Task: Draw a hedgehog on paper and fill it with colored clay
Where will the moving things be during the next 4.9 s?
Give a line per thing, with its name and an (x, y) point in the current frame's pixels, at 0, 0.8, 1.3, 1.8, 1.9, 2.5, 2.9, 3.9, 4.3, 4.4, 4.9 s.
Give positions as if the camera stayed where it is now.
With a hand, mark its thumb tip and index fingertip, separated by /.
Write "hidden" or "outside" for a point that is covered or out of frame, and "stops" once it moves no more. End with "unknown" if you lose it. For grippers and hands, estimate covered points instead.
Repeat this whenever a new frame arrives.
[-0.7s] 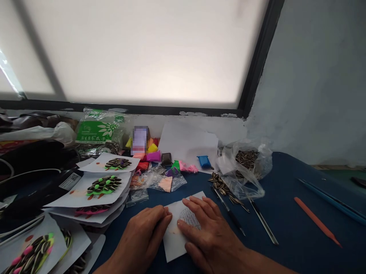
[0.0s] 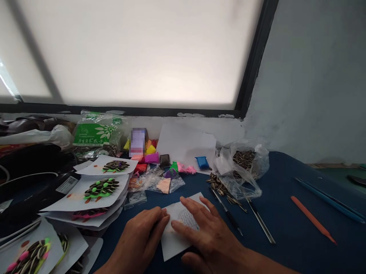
white paper with hedgehog drawing: (184, 225) (180, 224) (185, 231) (186, 236) stops
left hand: (167, 216)/(163, 233) (155, 196)/(160, 200) (156, 191)/(152, 203) (165, 200)/(162, 218) (167, 201)/(165, 220) (168, 202)/(159, 225) (164, 211)/(163, 220) stops
right hand: (178, 258)/(172, 224) (202, 207)/(201, 212) (202, 207)/(204, 215) (200, 206)/(195, 205) (191, 208)/(190, 214) (167, 213)/(166, 224) (172, 230)/(171, 237) (169, 229)/(169, 238) (168, 228)/(168, 238) (168, 229)/(168, 238) (174, 234)/(172, 243)

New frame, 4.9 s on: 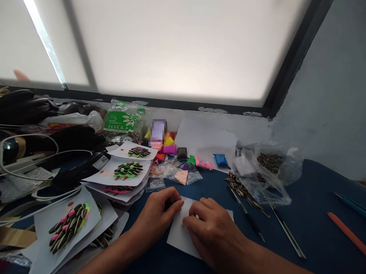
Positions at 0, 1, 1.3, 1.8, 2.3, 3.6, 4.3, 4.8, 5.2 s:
right hand: (192, 225)/(189, 233) (188, 221)/(187, 228) (186, 217)/(184, 227) (195, 229)/(183, 234) (194, 229)/(187, 234) (193, 229)/(183, 230) (189, 234)/(183, 232) (188, 241)/(184, 227) (180, 246)/(184, 230)

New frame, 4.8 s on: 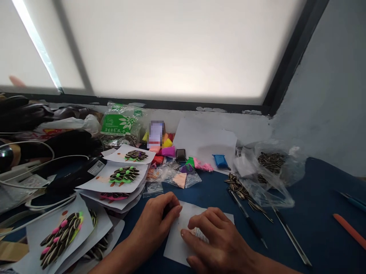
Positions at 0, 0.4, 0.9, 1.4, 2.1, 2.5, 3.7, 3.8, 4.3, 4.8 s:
right hand: (186, 250)/(182, 234) (178, 255)/(183, 237) (186, 251)/(185, 237) (190, 243)/(183, 230) (196, 241)/(186, 227) (193, 245)/(186, 237) (187, 239)/(183, 233) (197, 244)/(188, 230) (200, 241)/(191, 241) (193, 248)/(187, 233)

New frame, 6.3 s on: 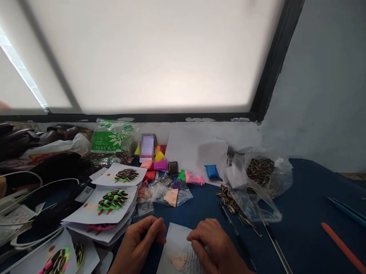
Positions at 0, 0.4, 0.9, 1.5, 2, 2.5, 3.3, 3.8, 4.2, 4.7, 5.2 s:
clear packet of peach clay: (171, 196) (171, 196) (171, 195) (178, 194) (181, 195) (182, 197) (180, 197) (181, 193) (181, 195) (181, 199) (170, 211)
left hand: (163, 218)/(162, 241) (172, 218)/(169, 238) (164, 192)/(166, 203) (166, 185)/(169, 190) (186, 185)/(180, 189) (186, 187)/(181, 193) (177, 190)/(175, 196) (173, 193)/(176, 200) (172, 186)/(177, 191) (184, 189)/(183, 206) (174, 195)/(166, 209)
right hand: (194, 237)/(189, 245) (188, 235)/(183, 232) (171, 202)/(173, 213) (178, 186)/(177, 199) (178, 176)/(184, 192) (181, 183)/(185, 194) (179, 189)/(177, 194) (183, 195)/(185, 198) (188, 191)/(181, 193) (184, 188)/(180, 186) (185, 185)/(185, 192)

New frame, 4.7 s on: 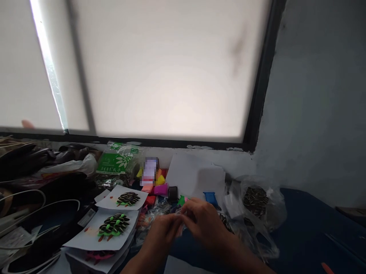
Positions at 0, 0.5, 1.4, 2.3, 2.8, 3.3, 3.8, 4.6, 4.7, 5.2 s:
clear packet of peach clay: (180, 228) (168, 241) (159, 229) (161, 232) hidden hidden hidden hidden hidden hidden
clear packet of pink clay: (194, 205) (194, 205) (194, 205) (194, 205) (194, 205) (176, 207) (184, 224) (178, 222) (179, 221) (179, 218)
left hand: (183, 216)/(181, 235) (173, 222)/(165, 238) (162, 257)/(181, 238) (168, 253)/(184, 242) (172, 235)/(180, 232) (181, 207)/(182, 209) (185, 224)/(185, 220) (186, 226)/(179, 222) (187, 228)/(179, 224) (187, 224)/(181, 221)
right hand: (183, 215)/(179, 212) (184, 212)/(184, 219) (199, 235)/(190, 230) (194, 236)/(186, 226) (196, 225)/(192, 215) (187, 237)/(174, 221) (186, 224)/(189, 236) (181, 240)/(183, 237) (181, 238)/(183, 236) (183, 234)/(184, 234)

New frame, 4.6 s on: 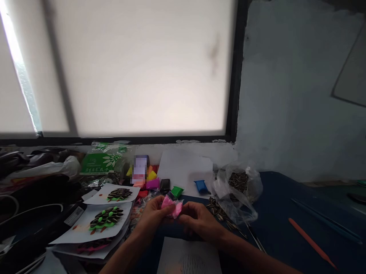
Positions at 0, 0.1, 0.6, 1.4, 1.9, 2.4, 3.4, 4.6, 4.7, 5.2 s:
left hand: (180, 205)/(173, 205) (181, 206)/(174, 206) (181, 203)/(175, 204) (182, 207)/(176, 207) (182, 206)/(177, 207) (182, 203)/(175, 206) (181, 203)/(176, 201) (176, 192)/(169, 201) (176, 193)/(170, 203) (175, 193)/(177, 198)
right hand: (176, 216)/(178, 216) (176, 214)/(178, 215) (178, 211)/(179, 213) (179, 210)/(185, 213) (183, 210)/(185, 212) (184, 209)/(185, 213) (182, 216)/(178, 210) (193, 207)/(195, 207) (190, 203)/(193, 208) (185, 206)/(179, 209)

